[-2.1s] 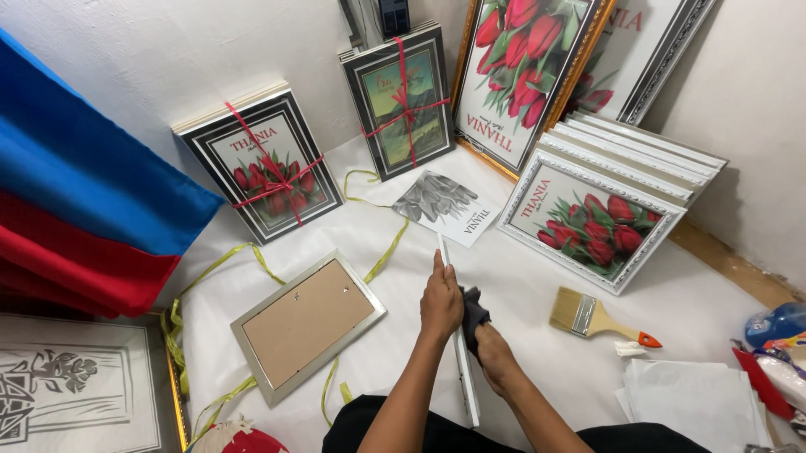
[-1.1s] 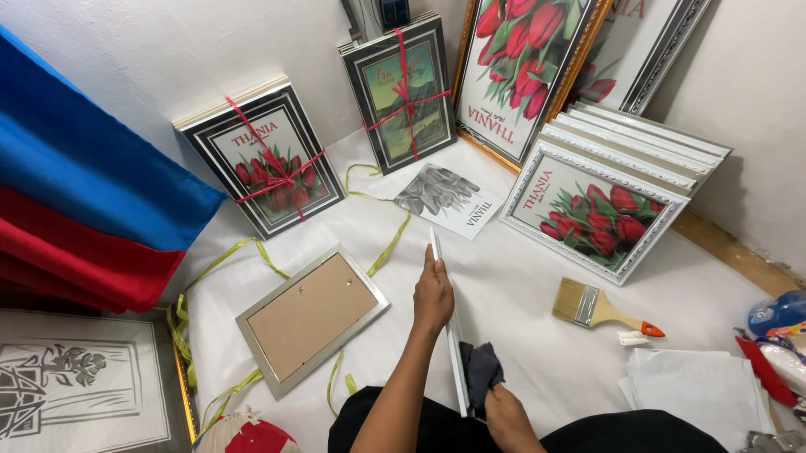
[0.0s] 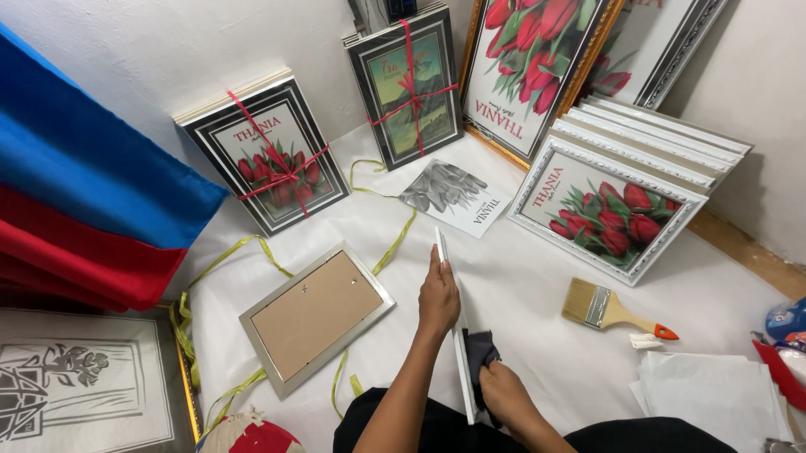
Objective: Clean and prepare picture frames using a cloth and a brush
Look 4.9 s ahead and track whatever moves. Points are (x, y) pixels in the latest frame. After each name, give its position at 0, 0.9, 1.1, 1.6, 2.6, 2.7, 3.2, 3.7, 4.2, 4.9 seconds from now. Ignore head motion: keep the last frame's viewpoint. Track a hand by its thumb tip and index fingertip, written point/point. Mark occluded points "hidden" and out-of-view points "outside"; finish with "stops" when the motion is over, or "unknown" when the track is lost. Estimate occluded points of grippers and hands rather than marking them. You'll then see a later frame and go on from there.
silver picture frame with brown backing: (457, 327) (461, 325) (465, 326) (474, 331) (474, 330) (474, 331) (468, 329) (460, 322) (470, 323) (493, 337)
dark gray cloth: (481, 362) (472, 296) (482, 335) (503, 404) (633, 321) (626, 324) stops
left hand: (444, 263)/(435, 247) (447, 261)/(439, 246) (451, 261)/(442, 248) (463, 261)/(451, 247) (462, 262)/(450, 248) (462, 261)/(450, 247) (455, 263)/(442, 250) (429, 239)/(433, 234) (440, 230)/(456, 234) (432, 313)/(409, 295)
right hand: (483, 368)/(476, 385) (465, 304)/(471, 309) (483, 345)/(476, 356) (510, 399)/(500, 415) (591, 335)/(628, 315) (539, 371)/(552, 338) (477, 408)/(491, 381) (474, 408)/(483, 374) (481, 411)/(487, 383) (555, 308)/(567, 288)

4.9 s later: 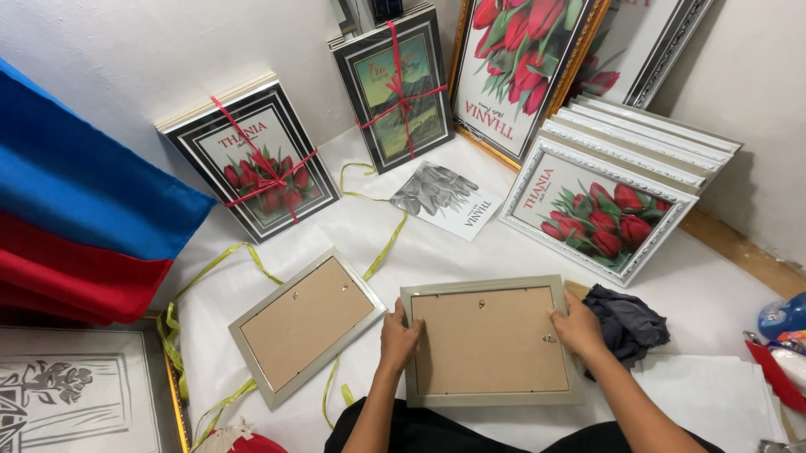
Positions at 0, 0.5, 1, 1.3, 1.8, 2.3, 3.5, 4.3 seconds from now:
dark gray cloth: (626, 323) (626, 323) (632, 322) (706, 345) (693, 369) stops
wooden paintbrush with orange tip: (576, 291) (576, 291) (576, 291) (576, 291) (604, 321) (595, 315) (599, 320) (586, 294)
left hand: (423, 319)/(400, 301) (417, 323)/(401, 296) (425, 363)/(402, 339) (435, 373)/(400, 336) (414, 359)/(402, 342) (413, 351)/(402, 348) (416, 353)/(404, 350) (446, 410)/(409, 349)
right hand: (548, 312)/(560, 290) (548, 322)/(556, 304) (575, 316)/(581, 293) (610, 331)/(623, 311) (606, 335)/(615, 324) (610, 329)/(622, 311) (605, 331)/(621, 323) (599, 313)/(605, 285)

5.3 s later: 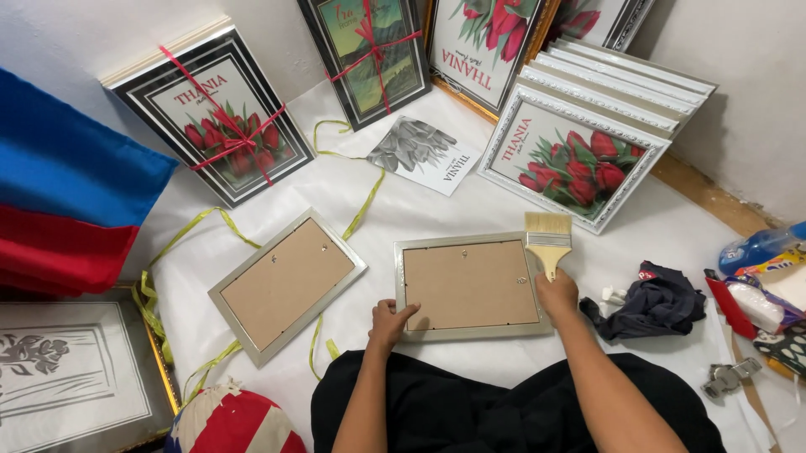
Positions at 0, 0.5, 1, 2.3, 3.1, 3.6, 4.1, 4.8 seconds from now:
wooden paintbrush with orange tip: (549, 247) (556, 240) (551, 244) (479, 301) (460, 284) (454, 261) (502, 251) (413, 262)
left hand: (421, 305)/(395, 304) (412, 306)/(399, 292) (416, 309)/(397, 289) (409, 321)/(394, 303) (407, 316)/(391, 310) (409, 321)/(391, 315) (406, 323)/(391, 316) (398, 324)/(391, 319)
right hand: (538, 276)/(542, 283) (540, 268)/(540, 277) (537, 276)/(537, 277) (483, 298)/(482, 294) (466, 280)/(464, 277) (458, 266)/(460, 259) (506, 249)/(509, 247) (412, 277)/(411, 267)

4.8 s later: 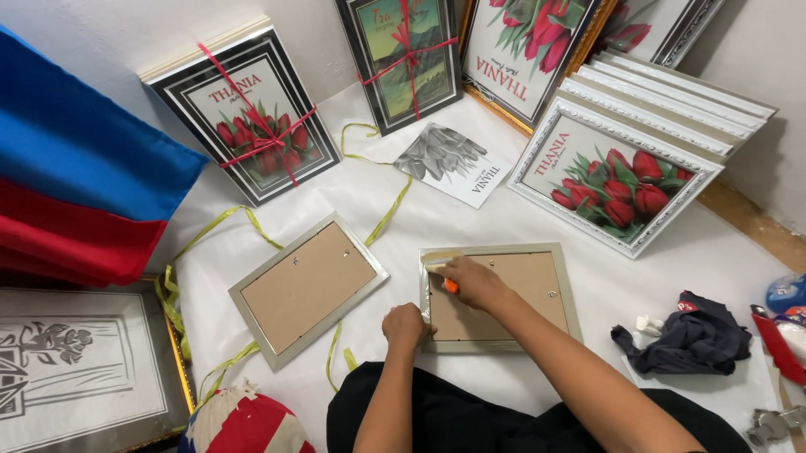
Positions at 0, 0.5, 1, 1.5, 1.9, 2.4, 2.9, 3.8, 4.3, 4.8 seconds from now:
wooden paintbrush with orange tip: (445, 269) (463, 348) (488, 287) (503, 307) (525, 270) (536, 323) (549, 277) (626, 262) (631, 274) (631, 274)
left hand: (425, 331)/(417, 326) (435, 333)/(415, 327) (434, 334)/(418, 323) (435, 335)/(418, 323) (436, 333)/(418, 322) (436, 332)/(420, 322) (439, 332)/(422, 323) (462, 350)/(416, 300) stops
right hand: (443, 285)/(442, 275) (483, 366)/(459, 353) (490, 307)/(485, 297) (512, 313)/(504, 305) (528, 289)/(522, 275) (546, 328)/(536, 320) (555, 295)/(546, 283) (664, 265)/(658, 269) (643, 283)/(683, 286) (560, 293)/(562, 296)

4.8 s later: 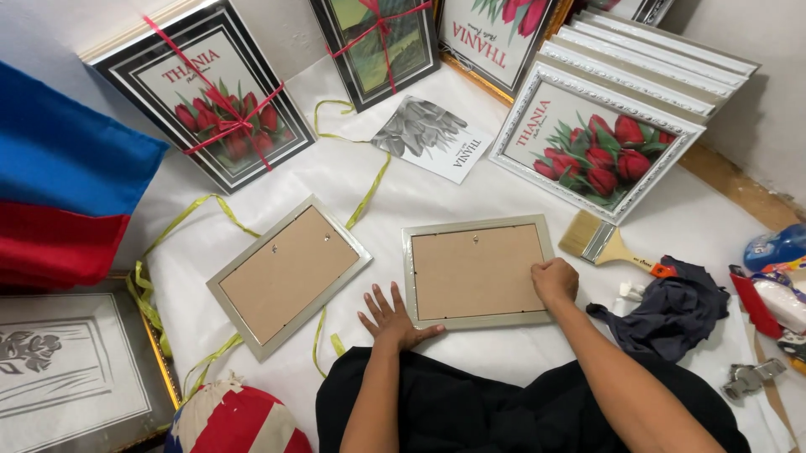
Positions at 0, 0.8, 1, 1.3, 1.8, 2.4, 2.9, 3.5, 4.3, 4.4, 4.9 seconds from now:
left hand: (444, 327)/(393, 285) (437, 304)/(392, 284) (419, 280)/(397, 279) (412, 275)/(403, 281) (411, 274)/(405, 282) (429, 284)/(401, 279) (419, 284)/(403, 277) stops
right hand: (539, 269)/(540, 271) (547, 267)/(553, 264) (540, 265)/(552, 266) (542, 266)/(552, 269) (544, 265)/(552, 269) (589, 250)/(585, 264) (617, 245)/(622, 271) (612, 242)/(614, 264) (605, 243)/(610, 260) (603, 243)/(609, 260) (598, 245)/(609, 261)

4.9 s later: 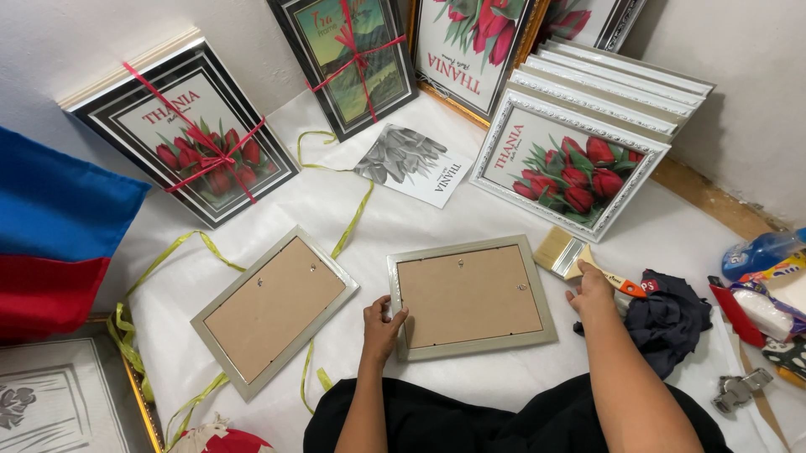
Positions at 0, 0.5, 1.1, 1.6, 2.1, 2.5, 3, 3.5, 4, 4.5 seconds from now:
wooden paintbrush with orange tip: (582, 260) (573, 251) (452, 281) (523, 257) (414, 318) (541, 267) (407, 294) (532, 186) (426, 206) (504, 204)
left hand: (408, 308)/(391, 299) (409, 312)/(392, 298) (405, 317)/(390, 297) (407, 317)/(391, 297) (405, 317)/(390, 298) (406, 318)/(391, 297) (390, 270)/(384, 273) (408, 196)/(406, 191) (416, 167)/(415, 170) (421, 202)/(415, 207)
right hand: (580, 260)/(593, 275) (580, 251)/(583, 258) (455, 284)/(465, 284) (523, 262)/(525, 252) (416, 323)/(422, 316) (542, 271)/(552, 271) (409, 304)/(412, 300) (529, 195)/(536, 199) (426, 222)/(426, 219) (502, 220)/(504, 213)

